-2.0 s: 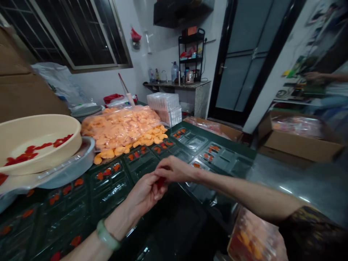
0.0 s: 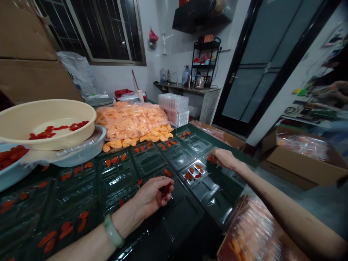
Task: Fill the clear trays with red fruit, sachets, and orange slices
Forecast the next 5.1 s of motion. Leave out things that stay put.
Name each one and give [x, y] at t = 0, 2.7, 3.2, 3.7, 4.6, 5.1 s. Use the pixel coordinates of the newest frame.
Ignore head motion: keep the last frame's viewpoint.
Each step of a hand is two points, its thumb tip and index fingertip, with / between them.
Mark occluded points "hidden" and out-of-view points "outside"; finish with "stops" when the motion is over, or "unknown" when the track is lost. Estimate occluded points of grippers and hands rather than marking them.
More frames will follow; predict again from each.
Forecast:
cream plastic basin: [46, 123] [83, 122] [2, 117] outside outside outside
stack of clear trays: [63, 152] [63, 152] [56, 152] [47, 141] outside [128, 234]
left hand: [172, 180]/[171, 183] [29, 135]/[32, 138] outside unknown
right hand: [216, 159]/[212, 161] [78, 170]/[79, 169] [79, 152]/[73, 144] [70, 137]/[75, 135] [79, 223]/[104, 188] [171, 192]/[173, 189]

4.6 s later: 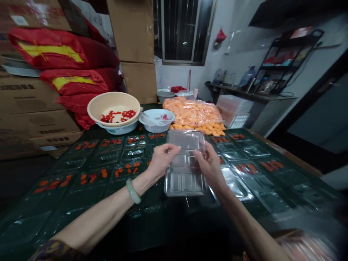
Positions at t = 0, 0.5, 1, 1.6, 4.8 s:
stack of clear trays: [185, 163] [228, 164] [202, 160] [195, 144] hidden
left hand: [180, 148]/[177, 153] [207, 138]/[204, 149] [197, 140]/[196, 144] [189, 133]/[182, 129] [212, 138]/[209, 136]
right hand: [194, 151]/[198, 142] [249, 156]/[245, 158] unknown

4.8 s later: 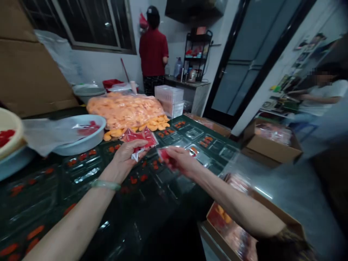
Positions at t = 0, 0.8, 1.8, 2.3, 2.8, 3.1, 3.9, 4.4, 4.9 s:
bunch of red sachets: [139, 139] [195, 152] [196, 150] [188, 149] [175, 144] [175, 144] [163, 148] [160, 161] [149, 155]
red sachet: [164, 154] hidden [215, 148] stops
red sachet: hidden [205, 151] hidden hidden hidden hidden hidden hidden [216, 145]
red sachet: hidden hidden hidden [200, 128] [188, 127] stops
left hand: [146, 144]/[141, 143] [204, 156]/[197, 151] [205, 155]/[198, 151] [195, 151]/[191, 147] [182, 146]/[179, 143] [182, 150]/[179, 146] [170, 147]/[168, 144] [168, 158]/[165, 156] [152, 149]/[150, 147]
right hand: [166, 149]/[166, 156] [205, 149]/[205, 153] [207, 137]/[206, 142] [200, 126]/[202, 128] [187, 122]/[189, 122] [170, 138]/[174, 141] [173, 127]/[174, 130] [178, 132]/[177, 133] [165, 141]/[166, 147]

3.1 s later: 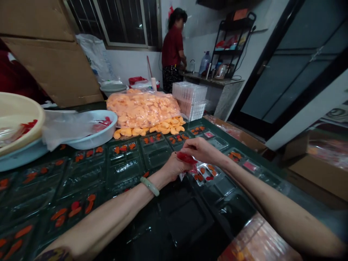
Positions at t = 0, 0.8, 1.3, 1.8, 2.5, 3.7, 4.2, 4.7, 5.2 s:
bunch of red sachets: [186, 160] [170, 163] [163, 182] [150, 171] [135, 180] [113, 183] [106, 198] [87, 190] [87, 189]
red sachet: hidden hidden hidden [180, 158] [180, 147] [188, 146] stops
red sachet: hidden hidden hidden hidden hidden [160, 145] [176, 150] stops
left hand: [195, 170]/[192, 165] [179, 164]/[177, 158] [173, 180]/[170, 175] [154, 163]/[153, 159] [138, 161]/[145, 162] [116, 172]/[124, 164] [116, 185]/[124, 174] [88, 178]/[96, 176] [91, 175]/[95, 173]
right hand: [181, 152]/[185, 157] [187, 136]/[188, 139] [193, 143]/[191, 144] [174, 153]/[174, 161] [181, 144]/[182, 147] [161, 144]/[162, 145] [107, 178]/[114, 180] unknown

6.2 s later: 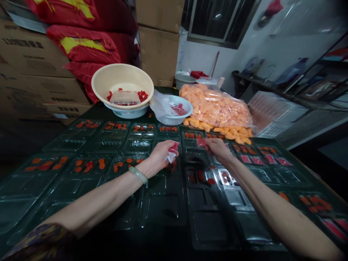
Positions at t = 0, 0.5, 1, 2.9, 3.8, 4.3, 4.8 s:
bunch of red sachets: [172, 152] [175, 153] [155, 149] [143, 144] [145, 131] hidden hidden
red sachet: hidden hidden hidden hidden [160, 136] [192, 139] [148, 135]
red sachet: hidden hidden hidden hidden hidden [134, 121] [133, 137]
left hand: [176, 143]/[178, 144] [183, 154]/[179, 148] [159, 140]/[157, 141] [146, 142]/[147, 139] [145, 129]/[145, 130] [137, 121]/[136, 121] [134, 135]/[134, 134]
right hand: [202, 139]/[206, 148] [190, 142]/[192, 147] [190, 136]/[192, 141] [179, 134]/[179, 134] [161, 137]/[165, 139] [195, 137]/[197, 136] [151, 133]/[149, 133]

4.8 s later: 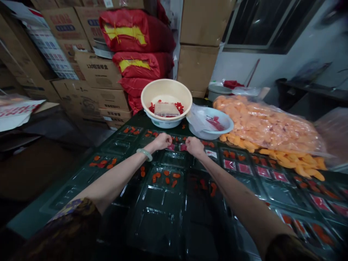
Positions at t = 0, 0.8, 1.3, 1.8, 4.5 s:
clear plastic sachet bag: [202, 120] [206, 115] [206, 108] [204, 115] [196, 122]
left hand: [171, 146]/[171, 145] [201, 114]/[201, 115] [202, 100]/[204, 102] [201, 112]/[204, 114] [143, 137]/[142, 139]
right hand: [186, 145]/[185, 146] [218, 139]/[216, 141] [197, 121]/[202, 114] [200, 121]/[201, 118] unknown

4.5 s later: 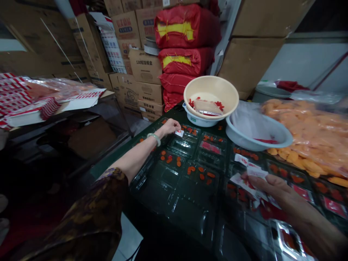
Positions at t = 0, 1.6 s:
left hand: [181, 130]/[180, 131] [225, 163]/[219, 165]

